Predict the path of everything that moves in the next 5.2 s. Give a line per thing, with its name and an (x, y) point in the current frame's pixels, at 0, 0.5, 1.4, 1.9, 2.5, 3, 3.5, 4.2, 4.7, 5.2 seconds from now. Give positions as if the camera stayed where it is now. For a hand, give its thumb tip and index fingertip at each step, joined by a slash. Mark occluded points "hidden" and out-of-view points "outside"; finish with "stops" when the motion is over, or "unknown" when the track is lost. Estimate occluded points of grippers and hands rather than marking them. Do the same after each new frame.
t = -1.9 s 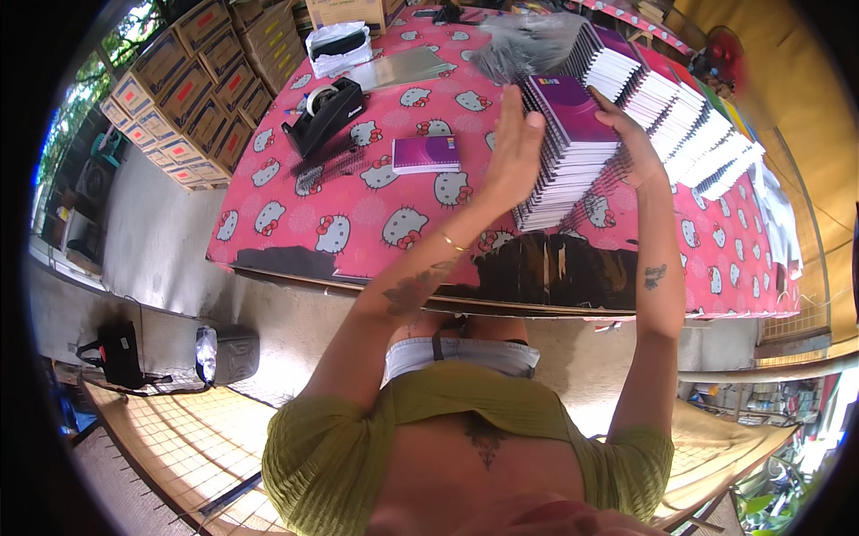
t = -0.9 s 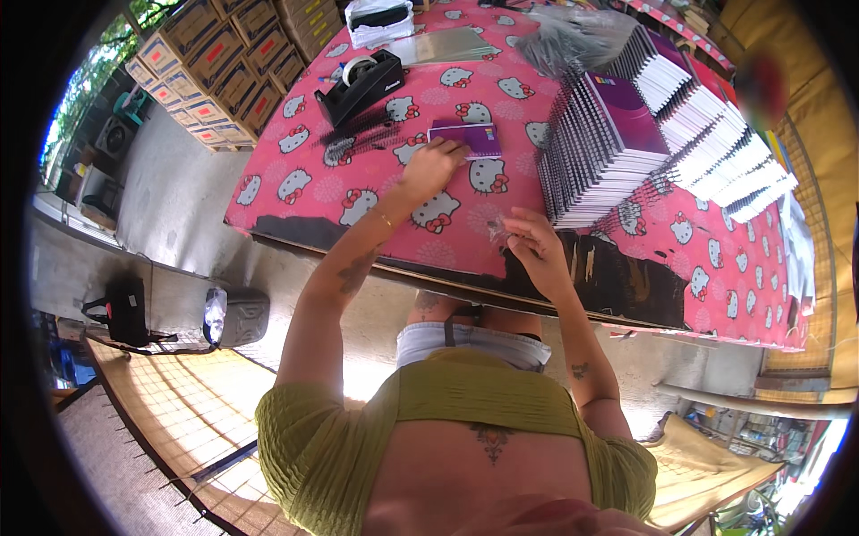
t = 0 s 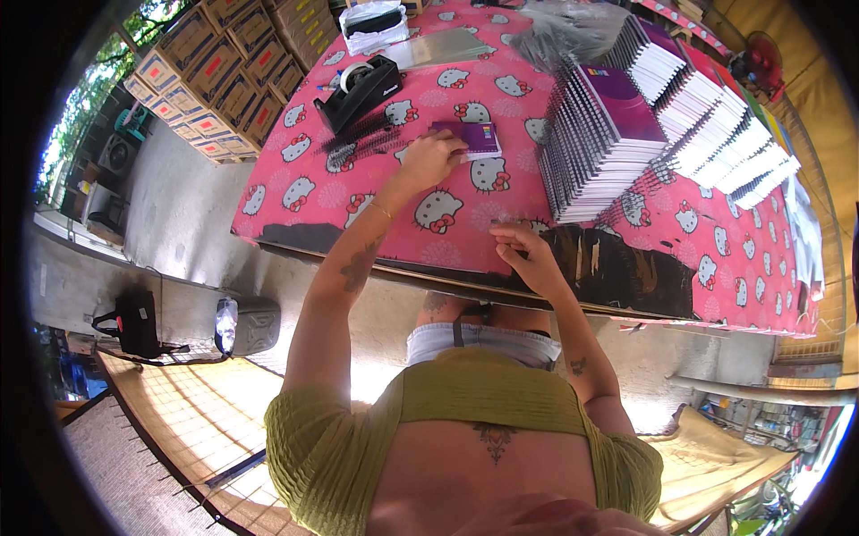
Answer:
small purple notebook: (466, 138) (461, 113) (506, 212) (505, 221) (503, 227) (500, 224) (503, 225) (508, 232) (506, 243) (511, 231)
black spiral binding coil: hidden hidden hidden hidden (359, 154) (436, 208) (439, 205) (462, 209) (456, 209) (469, 197)
left hand: (464, 156)/(464, 146) (442, 119)/(443, 112) (495, 174)/(491, 169) (456, 187)/(461, 155) (395, 156)/(393, 144) (458, 214)/(460, 202) (454, 207)/(455, 198) (484, 221)/(484, 206) (490, 221)/(476, 177) (506, 235)/(490, 179)
right hand: (500, 249)/(495, 231) (496, 242)/(494, 220) (523, 230)/(530, 219) (527, 234)/(534, 225) (517, 234)/(521, 223) (514, 235)/(511, 220) (514, 235)/(512, 220) (518, 242)/(514, 226) (511, 242)/(508, 226) (515, 236)/(513, 217)

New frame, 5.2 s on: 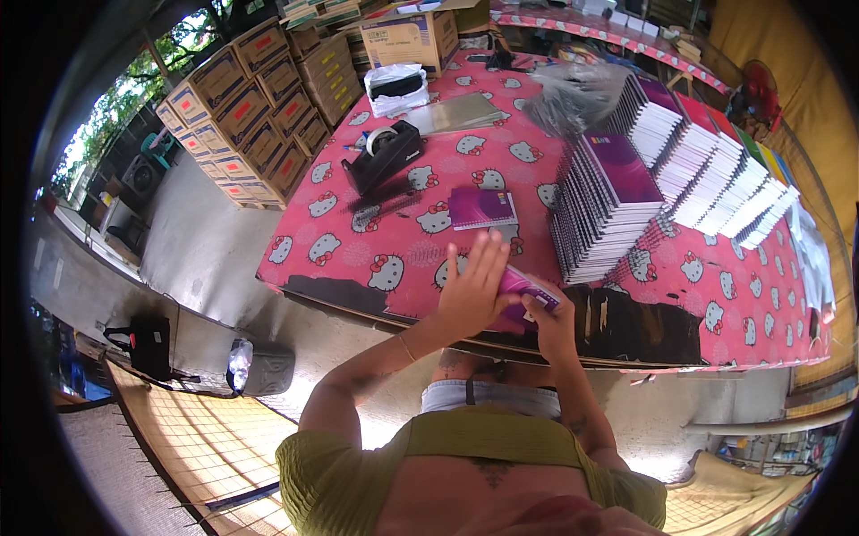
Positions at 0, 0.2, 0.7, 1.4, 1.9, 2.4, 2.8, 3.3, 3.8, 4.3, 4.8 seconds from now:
small purple notebook: (521, 293) (517, 298) (522, 294) (503, 296) (504, 294) (495, 290) (514, 297) (512, 290) (626, 165) (617, 166) (617, 166)
small purple notebook: (482, 206) (482, 206) (482, 206) (482, 206) (482, 206) (482, 206) (482, 206) (482, 206) (482, 206) (491, 211) (518, 290)
black spiral binding coil: (483, 263) (489, 273) (501, 279) (497, 284) (504, 282) (499, 282) (515, 291) (515, 279) (603, 167) (595, 168) (595, 168)
left hand: (518, 298)/(503, 246) (518, 299)/(501, 245) (516, 307)/(508, 267) (515, 334)/(507, 284) (531, 321)/(519, 268) (529, 317)/(521, 268) (514, 297)/(515, 287) (510, 299)/(515, 290) (593, 171)/(608, 167) (487, 205)/(498, 191) (486, 275)/(502, 260)
right hand: (525, 298)/(524, 281) (518, 301)/(515, 283) (522, 295)/(519, 282) (510, 304)/(505, 286) (510, 301)/(506, 288) (508, 302)/(503, 280) (523, 308)/(524, 290) (533, 292)/(537, 283) (646, 202)/(653, 180) (691, 259)/(709, 235) (524, 292)/(539, 263)

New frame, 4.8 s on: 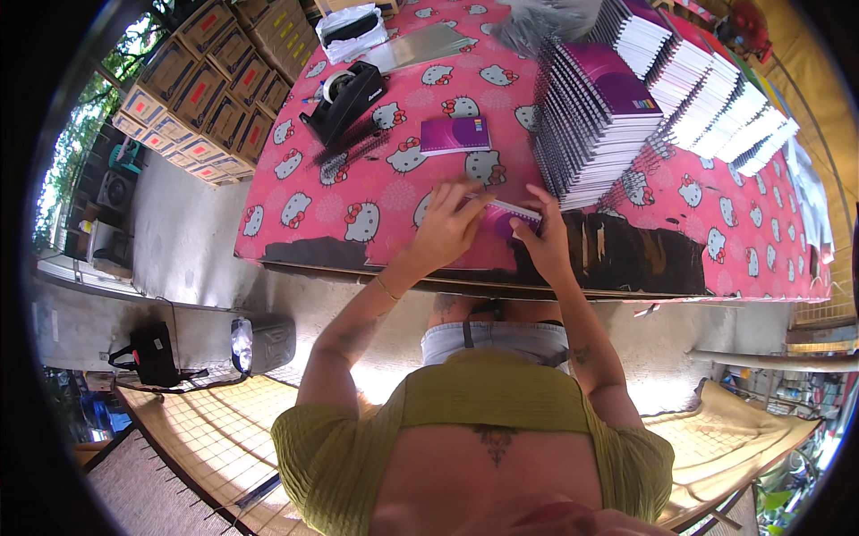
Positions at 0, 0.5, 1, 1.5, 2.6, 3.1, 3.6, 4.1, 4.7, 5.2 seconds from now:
small purple notebook: (507, 221) (507, 226) (502, 221) (500, 221) (506, 224) (515, 221) (512, 217) (489, 230) (495, 232) (498, 232)
black spiral binding coil: hidden hidden (355, 143) (430, 212) (461, 194) (487, 193) (479, 190) (475, 215) (471, 216) (490, 223)
left hand: (470, 208)/(486, 190) (488, 228)/(486, 201) (374, 138)/(374, 127) (446, 214)/(445, 203) (494, 266)/(477, 218) (503, 268)/(486, 217) (517, 261)/(502, 208) (510, 277)/(499, 224) (522, 255)/(503, 199) (504, 235)/(499, 212)
right hand: (514, 223)/(528, 190) (516, 222)/(523, 203) (515, 225)/(512, 207) (512, 229)/(507, 214) (518, 228)/(515, 212) (521, 228)/(518, 209) (516, 228)/(511, 210) (503, 234)/(498, 216) (498, 239)/(495, 225) (494, 238)/(492, 224)

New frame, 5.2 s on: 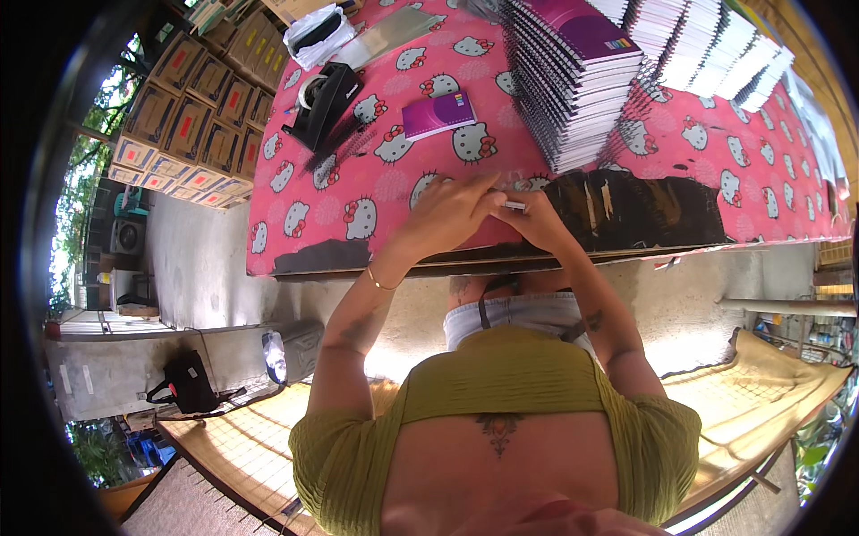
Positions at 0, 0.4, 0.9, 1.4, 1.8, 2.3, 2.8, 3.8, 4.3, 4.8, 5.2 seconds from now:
small purple notebook: (494, 205) (493, 200) (499, 205) (497, 209) (491, 172) (588, 23) (578, 22) stops
small purple notebook: (438, 115) (438, 115) (438, 115) (438, 115) (438, 115) (438, 115) (430, 116) (490, 188) (490, 188) (490, 190) (481, 193)
black spiral binding coil: (483, 197) (488, 193) (497, 197) (499, 191) (493, 163) (565, 31) (552, 28) stops
black spiral binding coil: hidden hidden hidden hidden hidden hidden hidden (345, 149) (426, 191) (427, 179) (446, 178)
left hand: (502, 207)/(493, 184) (503, 205)/(495, 171) (516, 224)/(503, 181) (506, 199)/(503, 189) (494, 190)/(490, 171) outside (424, 145)/(431, 128) (374, 134)/(372, 123) (440, 187)/(441, 171) (447, 182)/(447, 163) (459, 188)/(458, 164)
right hand: (494, 211)/(491, 197) (496, 209)/(490, 191) (495, 203)/(493, 186) (530, 201)/(526, 196) (527, 187)/(534, 155) (620, 21)/outside (564, 188)/(553, 156) (508, 195)/(502, 178) stops

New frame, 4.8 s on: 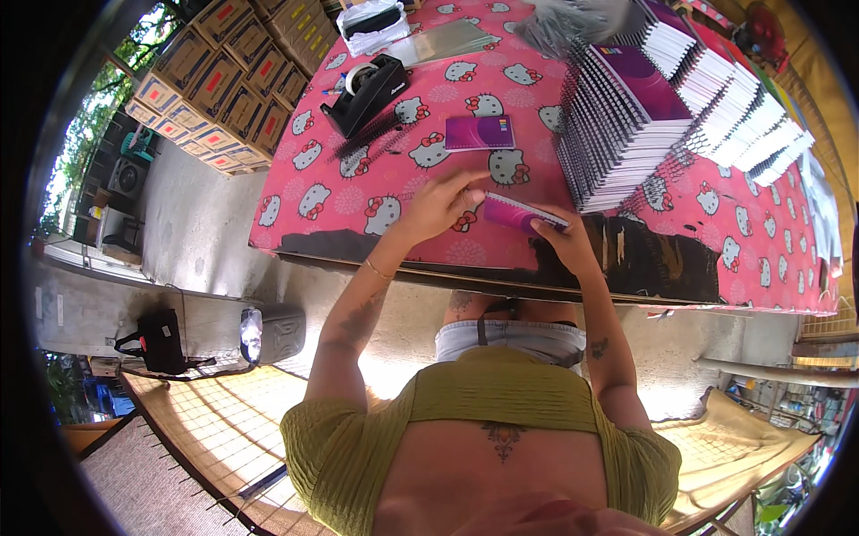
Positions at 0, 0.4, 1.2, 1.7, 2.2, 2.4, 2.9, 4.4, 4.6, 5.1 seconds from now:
small purple notebook: (523, 216) (516, 217) (539, 209) (527, 208) (524, 224) (526, 225) (531, 224) (653, 87) (644, 80) (644, 80)
small purple notebook: (479, 133) (479, 133) (479, 133) (479, 133) (479, 133) (479, 133) (479, 133) (479, 133) (482, 133) (535, 223)
black spiral binding coil: (460, 192) (480, 195) (501, 179) (500, 184) (511, 211) (525, 215) (533, 217) (633, 89) (622, 79) (622, 79)
left hand: (478, 199)/(483, 181) (490, 208)/(493, 184) (525, 229)/(507, 172) (533, 272)/(529, 216) (535, 268)/(529, 215) (543, 242)/(528, 185) (536, 225)/(536, 206) (597, 80)/(619, 71) (471, 147)/(483, 134) (499, 182)/(503, 173)
right hand: (534, 223)/(527, 207) (532, 226)/(527, 209) (542, 214)/(537, 193) (536, 218)/(533, 205) (526, 231)/(521, 214) (524, 228)/(520, 210) (530, 230)/(530, 208) (685, 126)/(699, 105) (735, 221)/(742, 196) (545, 229)/(553, 210)

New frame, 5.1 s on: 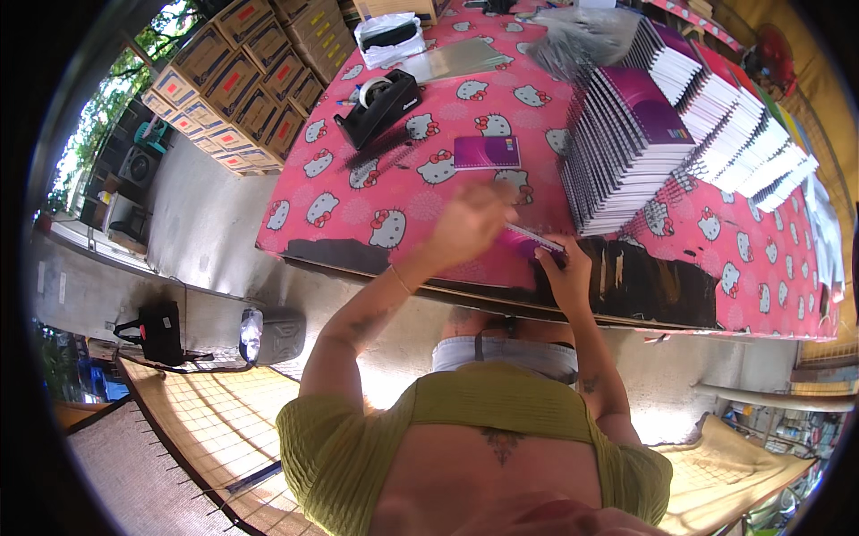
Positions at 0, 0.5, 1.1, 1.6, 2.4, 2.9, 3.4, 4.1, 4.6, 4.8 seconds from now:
small purple notebook: (529, 245) (512, 240) (513, 241) (513, 243) (528, 252) (525, 245) (523, 240) (505, 242) (514, 236) (515, 242)
black spiral binding coil: hidden (449, 221) (453, 222) (467, 220) (487, 221) (496, 219) (492, 208) (500, 227) (510, 226) (515, 234)
left hand: (495, 204)/(499, 195) (455, 221)/(460, 210) (475, 230)/(478, 215) (488, 234)/(480, 214) (523, 276)/(505, 222) (500, 242)/(507, 215) (524, 276)/(516, 220) (517, 293)/(509, 240) (530, 271)/(517, 212) (529, 241)/(522, 197)
right hand: (539, 252)/(548, 233) (530, 249)/(527, 233) (528, 251)/(524, 237) (527, 250)/(524, 234) (534, 251)/(531, 235) (535, 249)/(533, 232) (528, 251)/(527, 231) (517, 256)/(514, 244) (515, 246)/(511, 232) (514, 247)/(512, 231)

